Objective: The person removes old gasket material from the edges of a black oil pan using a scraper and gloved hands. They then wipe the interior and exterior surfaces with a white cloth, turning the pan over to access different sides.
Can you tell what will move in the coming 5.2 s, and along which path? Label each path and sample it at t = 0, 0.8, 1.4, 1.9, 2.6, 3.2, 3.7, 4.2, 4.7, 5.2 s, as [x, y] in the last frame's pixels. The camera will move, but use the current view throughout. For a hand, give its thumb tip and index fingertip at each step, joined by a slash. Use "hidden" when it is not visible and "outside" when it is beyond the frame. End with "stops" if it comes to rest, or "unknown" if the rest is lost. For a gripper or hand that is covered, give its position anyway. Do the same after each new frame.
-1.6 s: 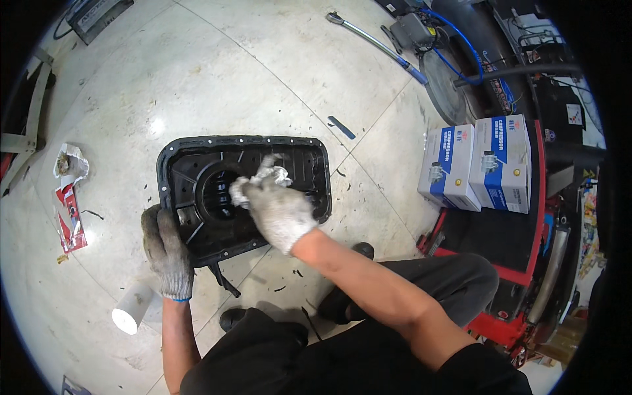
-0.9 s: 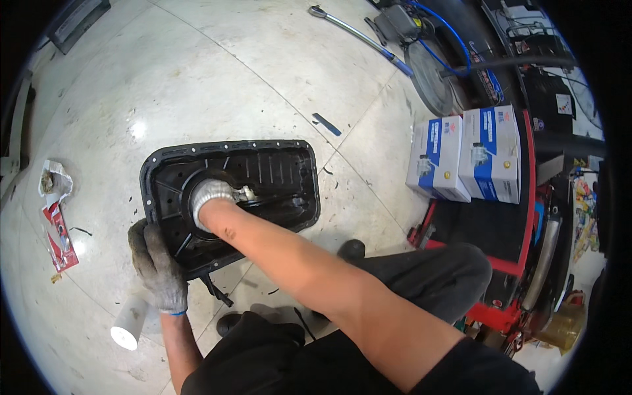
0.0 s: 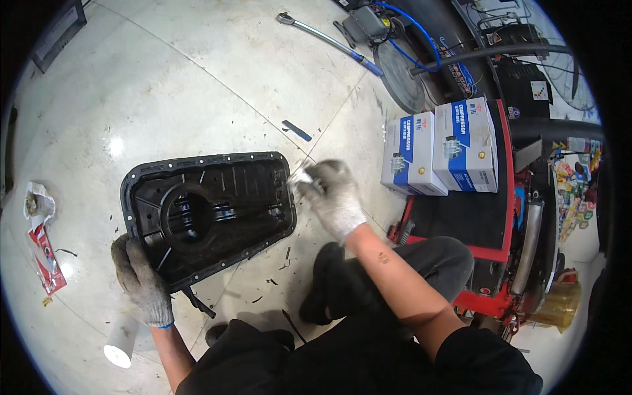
crumpled white cloth: [301, 178] hidden hidden [256, 233] [258, 233] [238, 231] [232, 253] [235, 238] [234, 241] [219, 179]
left hand: [130, 242]/[137, 237] [133, 241]/[136, 236] [137, 238]/[139, 235] [137, 239]/[141, 236] [134, 241]/[138, 239] [133, 237]/[139, 233] [133, 236]/[137, 231] [134, 231]/[140, 229] stops
right hand: [300, 189]/[306, 173] [277, 226]/[273, 212] [271, 238]/[273, 234] [255, 240]/[246, 224] [260, 246]/[256, 240] [242, 245]/[241, 238] [233, 257]/[234, 251] [227, 242]/[225, 235] [237, 260]/[224, 257] [213, 211]/[202, 197]

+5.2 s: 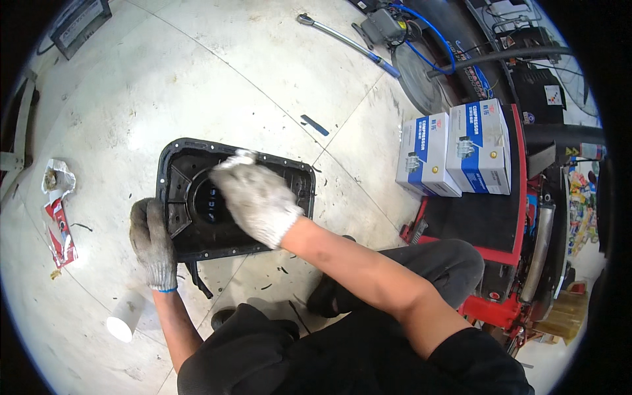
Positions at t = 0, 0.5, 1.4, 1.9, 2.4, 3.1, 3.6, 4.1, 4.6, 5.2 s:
black oil pan: [232, 200] [231, 206] [232, 206] [234, 203] [236, 202] [243, 206] [243, 205] [242, 204] [199, 200] [185, 196]
crumpled white cloth: [237, 162] [251, 181] [224, 174] [288, 178] [291, 176] [309, 183] [324, 192] [349, 190] [320, 192] [309, 198]
left hand: [150, 204]/[157, 205] [148, 212]/[155, 213] [149, 210]/[155, 211] [149, 210]/[156, 213] [151, 215]/[158, 219] [160, 212]/[163, 212] [161, 212]/[164, 211] [162, 214]/[166, 214] [109, 220]/[112, 217] [91, 231]/[92, 226]
right hand: [230, 192]/[220, 178] [255, 199]/[265, 187] [236, 181]/[235, 172] [296, 189]/[304, 181] [299, 191]/[300, 185] [316, 192]/[322, 194] [324, 207]/[326, 194] [343, 183]/[355, 181] [316, 171]/[322, 175] [298, 181]/[304, 167]

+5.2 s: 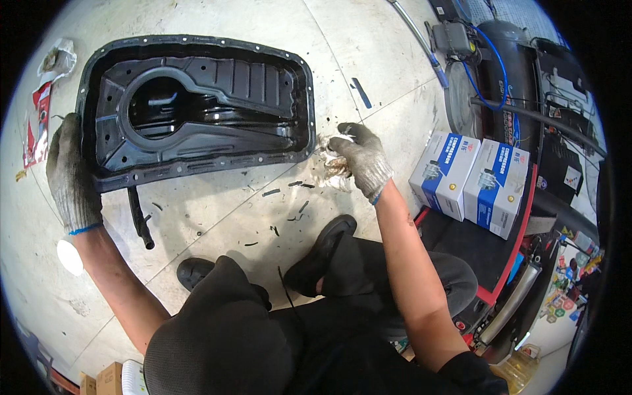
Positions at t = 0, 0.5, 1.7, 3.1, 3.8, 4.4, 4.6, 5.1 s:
black oil pan: [196, 111] [192, 107] [198, 111] [203, 100] [205, 99] stops
crumpled white cloth: [334, 163] [321, 141] [286, 120] [300, 101] [315, 119] [300, 75] [340, 39] [293, 123]
left hand: [68, 120]/[73, 117] [67, 124]/[72, 120] [84, 126]/[93, 124] [100, 118]/[107, 117] [98, 112]/[107, 114] [106, 108]/[107, 113] [114, 108]/[115, 114] [105, 116]/[111, 121]
right hand: [332, 140]/[339, 130] [325, 132]/[324, 121] [294, 149]/[281, 123] [298, 115]/[307, 113] [312, 130]/[311, 133] [300, 84]/[311, 80] [335, 47]/[347, 49] [289, 123]/[296, 123]

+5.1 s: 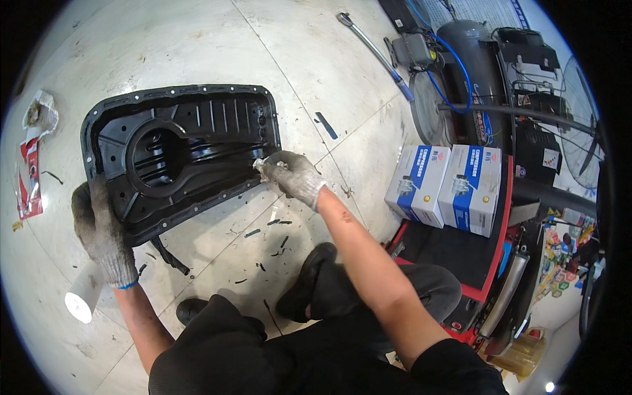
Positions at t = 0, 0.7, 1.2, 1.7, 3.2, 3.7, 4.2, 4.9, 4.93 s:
black oil pan: [184, 158] [182, 160] [184, 154] [188, 152] [188, 152] [188, 152] [216, 137] [143, 137] [136, 133]
crumpled white cloth: [264, 168] [230, 180] [244, 249] [228, 260] [122, 283] [105, 255] [149, 260] [191, 252] [190, 253]
flat dark scraper blade: [326, 125] [326, 125] [326, 125] [326, 125] [326, 125] [321, 119] [326, 64] [300, 26] [299, 26]
left hand: [96, 182]/[100, 183] [95, 190]/[101, 193] [92, 178]/[101, 177] [87, 223]/[88, 220] [85, 273]/[97, 259] [85, 229]/[91, 222] [130, 231]/[130, 225] [179, 219]/[180, 221] [176, 221]/[178, 223]
right hand: [259, 169]/[266, 166] [232, 184]/[227, 186] [231, 260]/[244, 247] [237, 270]/[236, 258] [321, 125]/[328, 110] [315, 127]/[319, 123] [324, 81]/[312, 84] [333, 64]/[331, 45] [335, 65]/[333, 46]

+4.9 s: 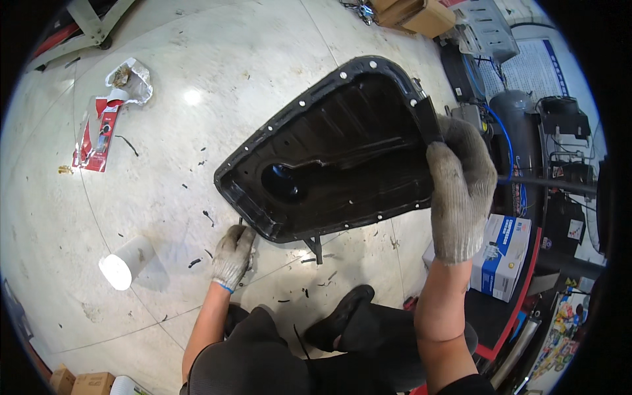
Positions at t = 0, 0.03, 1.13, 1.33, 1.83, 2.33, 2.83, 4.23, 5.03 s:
black oil pan: [336, 158] [333, 154] [312, 164] [309, 156] [284, 162] [277, 156] [274, 163] [307, 195] [303, 198]
crumpled white cloth: [249, 261] [247, 262] [251, 272] [255, 275] [246, 264] [235, 257] [223, 233] [266, 232] [222, 196]
flat dark scraper blade: [428, 120] [427, 120] [419, 150] [407, 113] [423, 114] [419, 118] [420, 122] [344, 191] [355, 207]
left hand: [248, 229]/[245, 232] [244, 230]/[242, 233] [251, 275]/[256, 259] [254, 278]/[261, 265] [255, 279]/[254, 255] [235, 258]/[237, 251] [221, 240]/[215, 225] [272, 247]/[276, 237] [222, 212]/[228, 200]
right hand: [434, 145]/[432, 129] [435, 146]/[433, 130] [426, 177]/[427, 152] [423, 149]/[424, 126] [437, 141]/[438, 117] [434, 144]/[436, 118] [431, 143]/[434, 118] [380, 226]/[381, 195] [373, 226]/[374, 199]

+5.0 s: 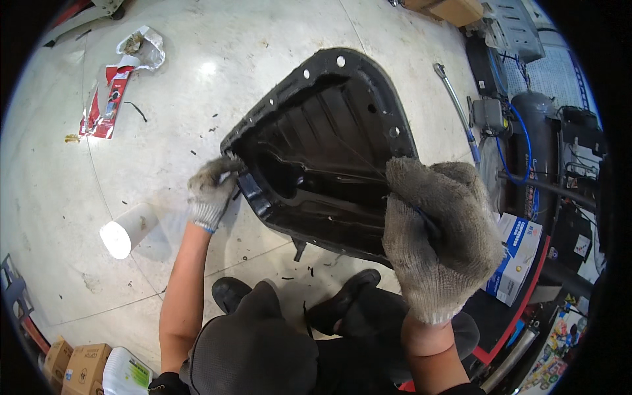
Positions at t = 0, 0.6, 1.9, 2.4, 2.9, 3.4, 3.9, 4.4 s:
black oil pan: [321, 166] [318, 165] [347, 150] [343, 149] [345, 149] [339, 157] [343, 161] [344, 160]
crumpled white cloth: [231, 166] [242, 170] [193, 177] [300, 68] [278, 106] [230, 144] [201, 172] [216, 196]
flat dark scraper blade: [380, 180] [368, 165] [424, 146] [427, 147] [422, 146] [435, 137] [444, 142] [444, 138]
left hand: [231, 182]/[237, 170] [240, 191]/[242, 176] [185, 177]/[182, 163] [317, 76]/[290, 35] [286, 101]/[283, 84] [217, 131]/[214, 123] [185, 162]/[193, 152] [197, 183]/[205, 181]
right hand: [396, 205]/[400, 173] [393, 204]/[403, 168] [437, 168]/[439, 144] [442, 166]/[444, 146] [439, 175]/[444, 155] [451, 168]/[455, 147] [457, 172]/[462, 151] [459, 170]/[465, 148]

